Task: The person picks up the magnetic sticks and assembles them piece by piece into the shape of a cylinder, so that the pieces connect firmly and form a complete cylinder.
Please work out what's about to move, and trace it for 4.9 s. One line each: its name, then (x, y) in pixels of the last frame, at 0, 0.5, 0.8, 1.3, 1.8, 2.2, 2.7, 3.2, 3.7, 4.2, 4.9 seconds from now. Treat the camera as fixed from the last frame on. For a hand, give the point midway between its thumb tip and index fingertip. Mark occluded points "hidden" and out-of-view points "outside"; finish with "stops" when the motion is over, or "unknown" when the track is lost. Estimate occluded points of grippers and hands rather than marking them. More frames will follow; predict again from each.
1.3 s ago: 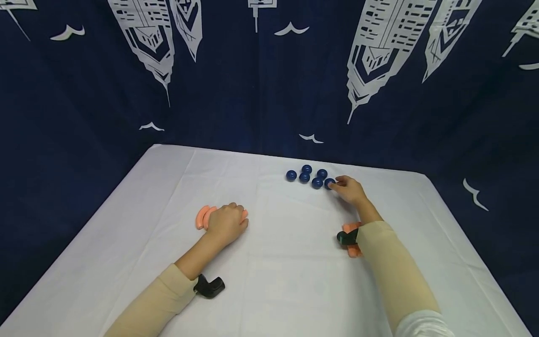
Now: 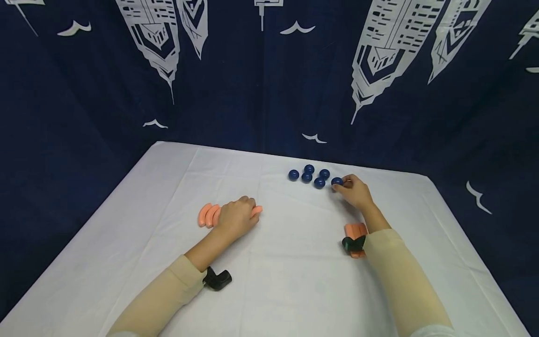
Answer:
dark blue magnetic ball: (337, 183) (338, 184) (337, 188) (331, 194) (319, 200) (309, 203) (301, 204) (300, 206) (303, 212) (304, 220) (303, 221)
curved salmon magnetic stick: (255, 211) (262, 203) (267, 200) (274, 200) (280, 202) (283, 203) (286, 206) (286, 206) (290, 207) (293, 210) (290, 212)
left hand: (258, 214) (269, 203) (275, 200) (282, 200) (287, 202) (291, 204) (293, 207) (293, 207) (297, 207) stops
right hand: (344, 183) (345, 184) (344, 188) (338, 194) (325, 201) (316, 203) (307, 205) (307, 206) (309, 211) (309, 221) (309, 222)

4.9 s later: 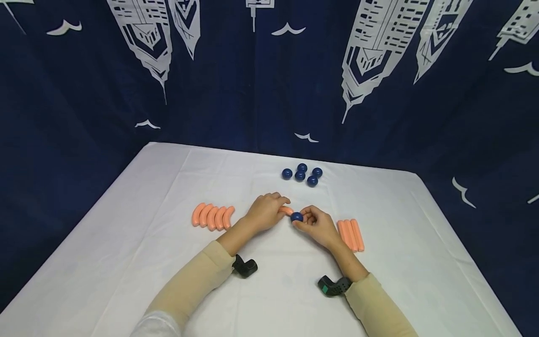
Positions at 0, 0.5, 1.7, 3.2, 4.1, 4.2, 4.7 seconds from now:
curved salmon magnetic stick: (227, 217) hidden (229, 223) (265, 225) (284, 231) stops
left hand: (293, 208) (271, 216) (235, 215) (271, 227) (289, 235) stops

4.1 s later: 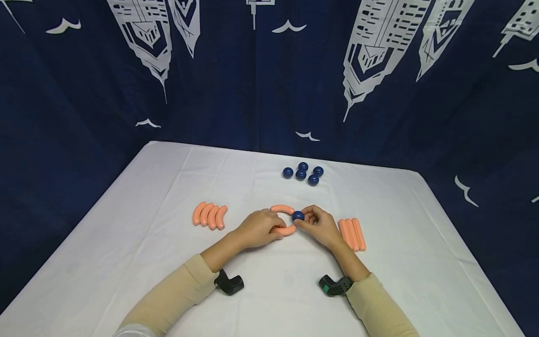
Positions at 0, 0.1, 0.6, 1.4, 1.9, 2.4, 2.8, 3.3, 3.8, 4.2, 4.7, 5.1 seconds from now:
dark blue magnetic ball: (298, 217) (298, 217) (298, 217) (299, 217) (298, 217) (296, 218) (295, 216) (291, 217) (288, 220) (286, 223) (283, 222) (280, 222)
curved salmon magnetic stick: (283, 208) (283, 208) (283, 208) (283, 208) (283, 208) (279, 218) (281, 219) (285, 235) (287, 241) (287, 243) (292, 241) (292, 240)
curved salmon magnetic stick: (285, 230) (285, 230) (286, 231) (288, 231) (289, 231) (296, 237) (303, 236) (305, 220) (303, 222) (302, 222) (300, 218) (297, 216)
left hand: (290, 235) (291, 235) (293, 236) (295, 234) (289, 218) (285, 215) (286, 220) (287, 225) (292, 217) stops

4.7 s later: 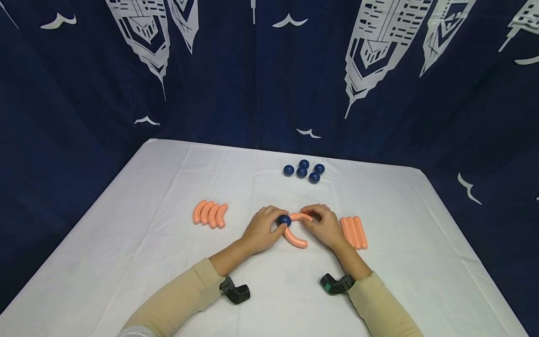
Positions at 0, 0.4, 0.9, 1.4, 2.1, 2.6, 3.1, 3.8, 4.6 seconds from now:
dark blue magnetic ball: (314, 177) (314, 177) (314, 177) (314, 177) (314, 177) (314, 178) (314, 178) (320, 181) (317, 193)
right hand: (307, 214) (307, 214) (306, 214) (307, 212) (327, 174) (327, 179) (322, 178) (327, 182) (323, 194)

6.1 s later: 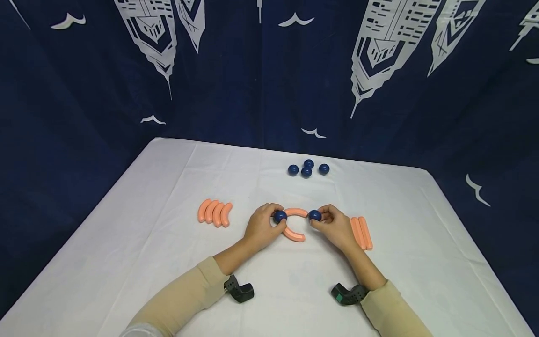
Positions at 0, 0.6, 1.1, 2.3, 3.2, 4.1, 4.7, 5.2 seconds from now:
right hand: (320, 218) (319, 218) (318, 216) (320, 212) (332, 184) (336, 170) (333, 169) (330, 169)

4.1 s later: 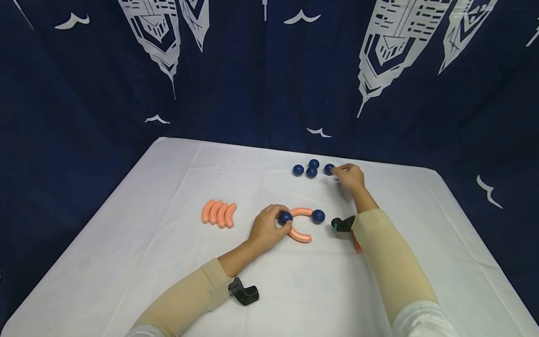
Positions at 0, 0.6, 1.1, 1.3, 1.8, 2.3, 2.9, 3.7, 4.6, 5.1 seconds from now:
dark blue magnetic ball: (329, 169) (329, 169) (330, 169) (331, 169) (331, 169) (332, 171) (328, 185) (322, 211) (318, 231) (318, 235)
right hand: (342, 170) (339, 169) (336, 169) (338, 168) (337, 169) (337, 171) (332, 185) (326, 212) (321, 232) (321, 236)

